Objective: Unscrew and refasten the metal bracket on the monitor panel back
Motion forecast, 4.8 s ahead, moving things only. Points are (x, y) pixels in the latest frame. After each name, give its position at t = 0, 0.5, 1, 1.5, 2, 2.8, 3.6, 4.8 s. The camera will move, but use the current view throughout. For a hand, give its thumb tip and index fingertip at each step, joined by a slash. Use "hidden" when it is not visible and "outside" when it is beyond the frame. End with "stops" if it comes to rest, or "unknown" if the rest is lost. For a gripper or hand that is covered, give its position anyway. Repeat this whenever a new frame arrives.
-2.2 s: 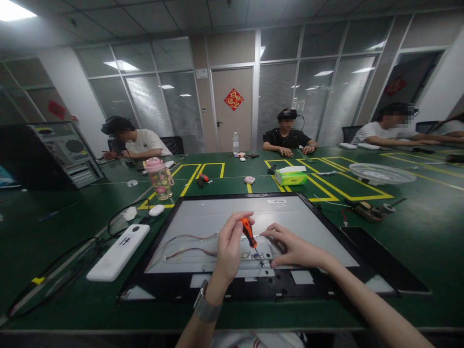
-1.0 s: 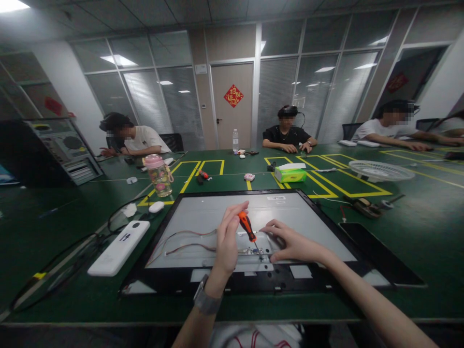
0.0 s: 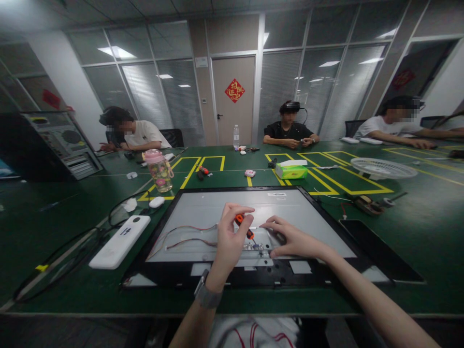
left hand: (250, 215)/(254, 208) (251, 217)/(253, 204) (244, 213)/(253, 201) (248, 214)/(253, 205) (244, 212)/(254, 203) (244, 211)/(250, 204) (243, 211)/(247, 204) (240, 211)/(250, 204)

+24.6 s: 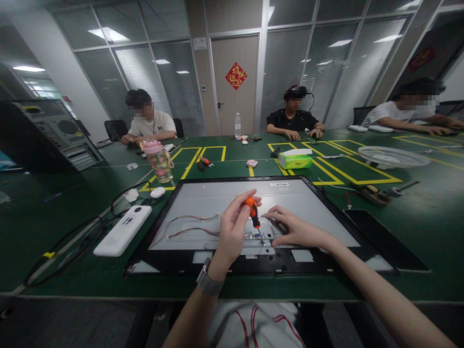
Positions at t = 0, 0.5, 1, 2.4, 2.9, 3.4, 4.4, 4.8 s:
orange and black screwdriver: (254, 217) (255, 220) (234, 211) (232, 224) (229, 220) (227, 219) stops
left hand: (251, 205)/(256, 193) (255, 208)/(257, 195) (232, 200)/(222, 187) (226, 207)/(227, 209) (222, 203)/(228, 197) (215, 202)/(225, 197) (225, 203)/(226, 191) (223, 201)/(226, 189)

